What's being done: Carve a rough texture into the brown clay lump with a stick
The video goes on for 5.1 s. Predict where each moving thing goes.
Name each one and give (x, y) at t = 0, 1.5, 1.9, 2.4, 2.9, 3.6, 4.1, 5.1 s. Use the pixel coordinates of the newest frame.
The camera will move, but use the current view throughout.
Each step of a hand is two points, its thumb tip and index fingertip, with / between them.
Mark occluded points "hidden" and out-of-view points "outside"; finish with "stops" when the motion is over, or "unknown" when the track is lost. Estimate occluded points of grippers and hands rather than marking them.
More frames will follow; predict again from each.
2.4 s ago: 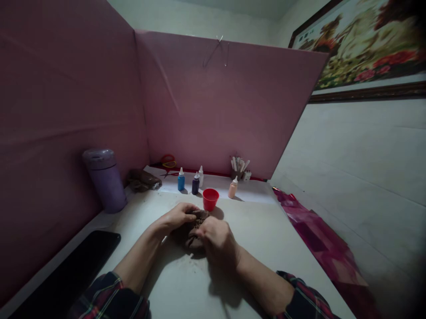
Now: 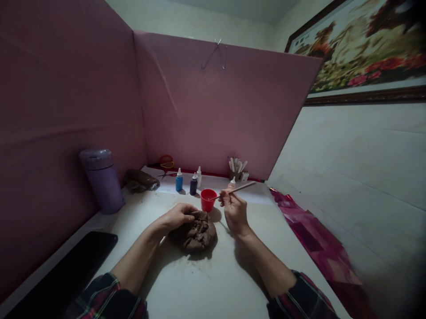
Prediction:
long wooden stick: (233, 191) (223, 200) (236, 201) (228, 192) (221, 205) (230, 204) (221, 206) (225, 205)
right hand: (224, 192)/(219, 198) (217, 203)/(213, 214) (227, 203)/(220, 210) (219, 191)/(215, 197) (210, 210)/(207, 220) (219, 205)/(213, 214) (209, 210)/(207, 221) (220, 203)/(214, 212)

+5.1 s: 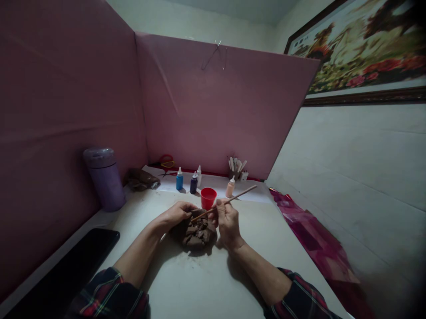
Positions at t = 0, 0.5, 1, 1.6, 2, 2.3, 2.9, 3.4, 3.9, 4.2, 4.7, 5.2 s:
long wooden stick: (224, 203) (226, 190) (227, 202) (222, 201) (228, 199) (235, 197) (240, 193) (238, 197) (237, 197) (246, 192) (236, 197) (240, 197)
brown clay lump: (196, 233) (196, 233) (196, 233) (196, 233) (201, 235) (207, 236) (207, 236) (207, 236) (207, 236) (207, 235) (203, 235) (193, 228)
left hand: (194, 219)/(201, 215) (199, 209)/(201, 213) unknown
right hand: (219, 201)/(214, 209) (218, 190)/(214, 196) (222, 201)/(218, 214) (216, 199)/(213, 212) (219, 202)/(215, 216) (230, 195)/(225, 206) (237, 191)/(232, 202) (232, 194)/(228, 207) (232, 195)/(227, 207) (240, 191)/(235, 200) (231, 194)/(228, 208) (231, 198)/(226, 208)

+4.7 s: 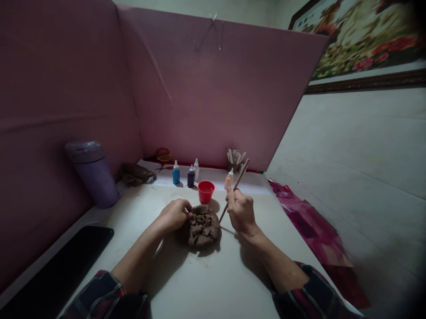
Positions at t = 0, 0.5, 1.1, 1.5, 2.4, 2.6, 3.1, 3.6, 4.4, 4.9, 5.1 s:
long wooden stick: (234, 190) (238, 190) (230, 197) (228, 198) (225, 199) (224, 200) (222, 200) (222, 201) (224, 199) (232, 206) (240, 203)
brown clay lump: (201, 229) (191, 223) stops
left hand: (192, 215)/(192, 213) (185, 206)/(183, 207) (189, 214)/(186, 210) (189, 213)/(187, 207) (192, 205)/(190, 202) (195, 210)/(190, 208) (194, 211)/(192, 213) (193, 202)/(190, 208) (190, 198)/(191, 197) (201, 206)/(199, 206) (201, 211)/(200, 209)
right hand: (229, 188)/(226, 201) (229, 192)/(224, 202) (221, 199)/(216, 208) (217, 202)/(214, 212) (216, 202)/(210, 211) (216, 202)/(211, 212) (214, 202)/(210, 212) (214, 204)/(210, 214) (215, 203)/(211, 213) (220, 209)/(215, 216) (229, 204)/(222, 212)

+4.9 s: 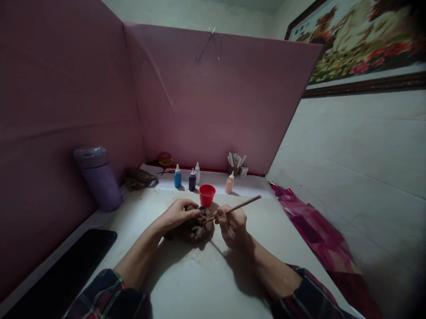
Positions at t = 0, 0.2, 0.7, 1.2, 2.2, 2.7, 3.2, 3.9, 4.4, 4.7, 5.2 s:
long wooden stick: (232, 209) (241, 206) (242, 204) (237, 202) (228, 205) (231, 203) stops
left hand: (202, 210)/(201, 209) (203, 214)/(201, 212) (200, 212)/(199, 212) (200, 210)/(197, 212) (195, 206)/(194, 210) (194, 206)/(195, 210) (195, 205)/(195, 209) (194, 204)/(194, 208) (195, 204)/(194, 208) (196, 203)/(195, 209) (164, 230)/(167, 221)
right hand: (220, 212)/(216, 219) (229, 207)/(223, 215) (229, 206)/(222, 211) (226, 204)/(220, 211) (215, 208)/(213, 218) (222, 202)/(217, 210) (223, 205)/(217, 213) stops

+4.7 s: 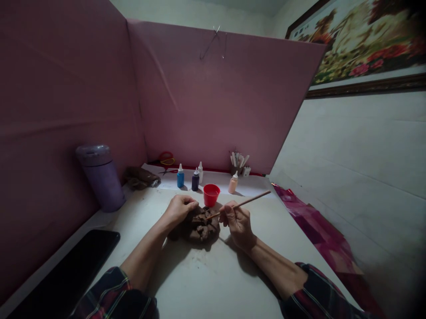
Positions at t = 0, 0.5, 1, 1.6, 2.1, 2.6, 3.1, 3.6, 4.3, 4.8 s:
long wooden stick: (237, 206) (237, 204) (237, 206) (258, 203) (239, 201) (228, 199) (234, 197) (252, 203) (230, 196) (235, 202)
small brown clay chunk: (174, 236) (172, 232) (176, 201) hidden hidden hidden hidden hidden hidden hidden
left hand: (201, 203)/(199, 209) (168, 230)/(171, 222) (179, 206)/(176, 207) (199, 212)/(199, 203) (202, 213)/(199, 212) (199, 215)/(206, 213) (207, 212)/(209, 221) (200, 210)/(204, 203) (201, 211)/(204, 215) (200, 212)/(205, 215)
right hand: (227, 208)/(221, 214) (227, 207)/(221, 213) (227, 207)/(221, 216) (245, 203)/(234, 207) (228, 202)/(223, 212) (216, 202)/(214, 212) (222, 199)/(220, 207) (235, 203)/(230, 208) (216, 200)/(213, 210) (221, 202)/(216, 210)

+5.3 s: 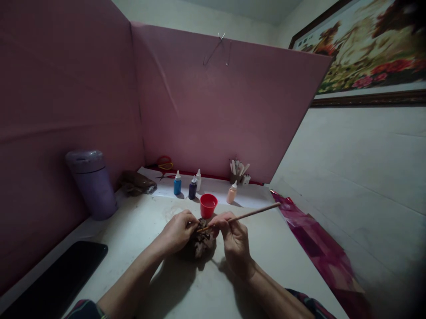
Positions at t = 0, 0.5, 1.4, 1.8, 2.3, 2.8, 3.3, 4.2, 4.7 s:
long wooden stick: (238, 218) (217, 218) (255, 191) (226, 194) (232, 207) (232, 208) (237, 212) (224, 240) (256, 211)
left hand: (197, 223)/(199, 231) (201, 223)/(200, 231) (198, 224)/(200, 231) (196, 216)/(200, 220) (191, 214)/(195, 212) (194, 217)/(196, 215) (195, 217)/(197, 217) (195, 220)/(197, 218) (196, 221)/(198, 218)
right hand: (221, 220)/(212, 227) (204, 223)/(202, 232) (235, 191)/(231, 197) (216, 196)/(213, 201) (220, 210)/(216, 219) (218, 215)/(215, 225) (221, 215)/(217, 224) (206, 234)/(203, 242) (234, 206)/(227, 208)

